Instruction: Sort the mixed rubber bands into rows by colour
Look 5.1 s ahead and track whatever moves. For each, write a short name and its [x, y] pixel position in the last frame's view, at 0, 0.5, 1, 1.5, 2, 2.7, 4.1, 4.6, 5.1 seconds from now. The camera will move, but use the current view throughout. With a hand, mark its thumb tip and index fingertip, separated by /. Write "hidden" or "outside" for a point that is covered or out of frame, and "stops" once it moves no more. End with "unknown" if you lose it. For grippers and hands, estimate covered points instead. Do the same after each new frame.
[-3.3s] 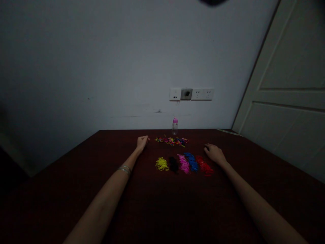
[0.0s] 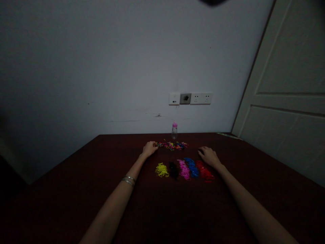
yellow rubber band: hidden hidden [160, 144] [160, 150] [162, 163] hidden hidden hidden hidden
pink rubber band: hidden hidden hidden hidden hidden hidden [184, 143] [187, 143] [182, 158]
left hand: [157, 147]/[157, 146] [160, 146]/[160, 146] [159, 144]/[159, 144] [158, 150]/[159, 150] [161, 162]/[161, 162] [146, 137]/[148, 140] [146, 139]/[148, 143] stops
right hand: [199, 151]/[199, 149] [199, 151]/[199, 149] [200, 151]/[199, 149] [200, 151]/[199, 149] [200, 151]/[199, 149] [199, 151]/[198, 148] [187, 145]/[188, 147] [190, 144]/[189, 146] [183, 158]/[183, 160]

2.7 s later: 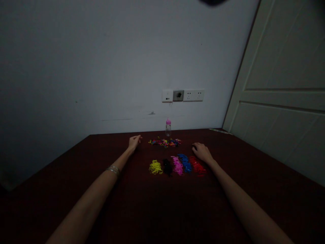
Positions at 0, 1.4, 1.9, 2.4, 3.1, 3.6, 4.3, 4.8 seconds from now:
pink rubber band: hidden [178, 140] [181, 141] [176, 155] hidden hidden hidden hidden
red rubber band: hidden hidden hidden hidden hidden hidden [163, 143] [181, 147]
left hand: [140, 136]/[142, 139] [141, 138]/[142, 142] [141, 138]/[143, 142] [141, 138]/[143, 142] [149, 140]/[150, 142] [162, 147]/[163, 146] [163, 143]/[164, 143] [178, 147]/[179, 148]
right hand: [193, 148]/[192, 145] [181, 143]/[182, 144] [184, 142]/[183, 144] [178, 155]/[177, 157] [196, 149]/[194, 148] stops

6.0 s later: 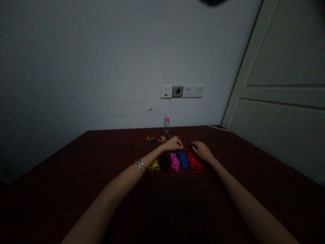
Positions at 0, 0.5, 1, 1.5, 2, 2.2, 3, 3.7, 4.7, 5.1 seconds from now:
black rubber band: hidden hidden hidden hidden hidden hidden [177, 141] [176, 136] [168, 140] [167, 149]
left hand: [181, 148]/[183, 150] [184, 150]/[185, 151] [152, 136]/[152, 138] [144, 135]/[145, 138] [144, 135]/[144, 139] [144, 135]/[144, 139] [144, 135]/[145, 139] [146, 135]/[146, 137] [166, 141]/[164, 144] [162, 141]/[160, 140]
right hand: [193, 147]/[190, 145] [193, 146]/[190, 145] [194, 147]/[191, 145] [193, 146]/[190, 144] [176, 145]/[176, 145] [176, 144]/[177, 145] [179, 143]/[178, 144] [179, 137]/[179, 139] [171, 141]/[170, 142] [171, 151]/[170, 153]

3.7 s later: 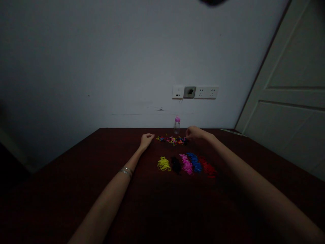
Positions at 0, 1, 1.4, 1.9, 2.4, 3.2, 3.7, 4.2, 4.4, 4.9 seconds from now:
black rubber band: [186, 138] [178, 141] [177, 150] [176, 156] hidden hidden hidden hidden hidden hidden
pink rubber band: hidden hidden [174, 150] [174, 150] [174, 150] [175, 150] [182, 153] hidden hidden hidden
left hand: [155, 135]/[155, 137] [176, 141]/[174, 144] [171, 141]/[169, 140] [167, 141]/[166, 142] [174, 149]/[173, 149] [174, 151]/[173, 151] [179, 152]/[178, 152] [174, 147]/[174, 148] [162, 141]/[163, 141] [149, 138]/[150, 136]
right hand: [189, 139]/[189, 140] [181, 142]/[180, 143] [181, 152]/[180, 154] [179, 155]/[178, 157] [201, 146]/[199, 148] [208, 148]/[204, 146] stops

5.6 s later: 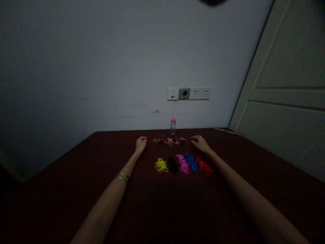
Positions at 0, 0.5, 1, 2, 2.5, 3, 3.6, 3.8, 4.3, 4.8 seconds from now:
red rubber band: [184, 140] [185, 140] [186, 138] [182, 137] [175, 140] [173, 139] [194, 149] [196, 152] [194, 152] [196, 155]
left hand: [145, 140]/[147, 138] [146, 140]/[148, 139] [146, 140]/[148, 139] [152, 140]/[153, 139] [177, 141]/[175, 144] [175, 141]/[174, 144] [161, 145]/[161, 145] stops
right hand: [192, 141]/[190, 138] [186, 141]/[186, 141] [188, 139]/[187, 139] [183, 137]/[183, 138] [174, 139]/[173, 139] [174, 139]/[173, 139] [195, 149]/[196, 151] [197, 152]/[197, 153] [196, 152]/[194, 153] [201, 152]/[195, 155]

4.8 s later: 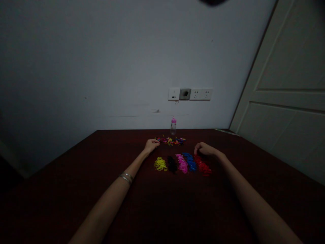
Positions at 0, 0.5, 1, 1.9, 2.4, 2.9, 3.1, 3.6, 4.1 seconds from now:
blue rubber band: hidden hidden [165, 142] [183, 148] [191, 153] hidden hidden hidden hidden
left hand: [160, 145]/[160, 144] [160, 143]/[159, 143] [163, 145]/[165, 143] [180, 147]/[181, 148] [190, 150]/[191, 152] [152, 134]/[153, 139] [146, 133]/[148, 138] stops
right hand: [201, 153]/[195, 155] [205, 147]/[200, 146] [204, 147]/[199, 148] [203, 147]/[199, 148] [203, 147]/[198, 148] [203, 147]/[198, 148] [203, 147]/[198, 148] [194, 146]/[190, 145] [185, 145]/[182, 144]

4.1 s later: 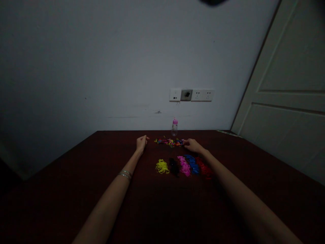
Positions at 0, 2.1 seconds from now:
right hand: [186, 146]/[183, 145] [181, 140]/[180, 140]

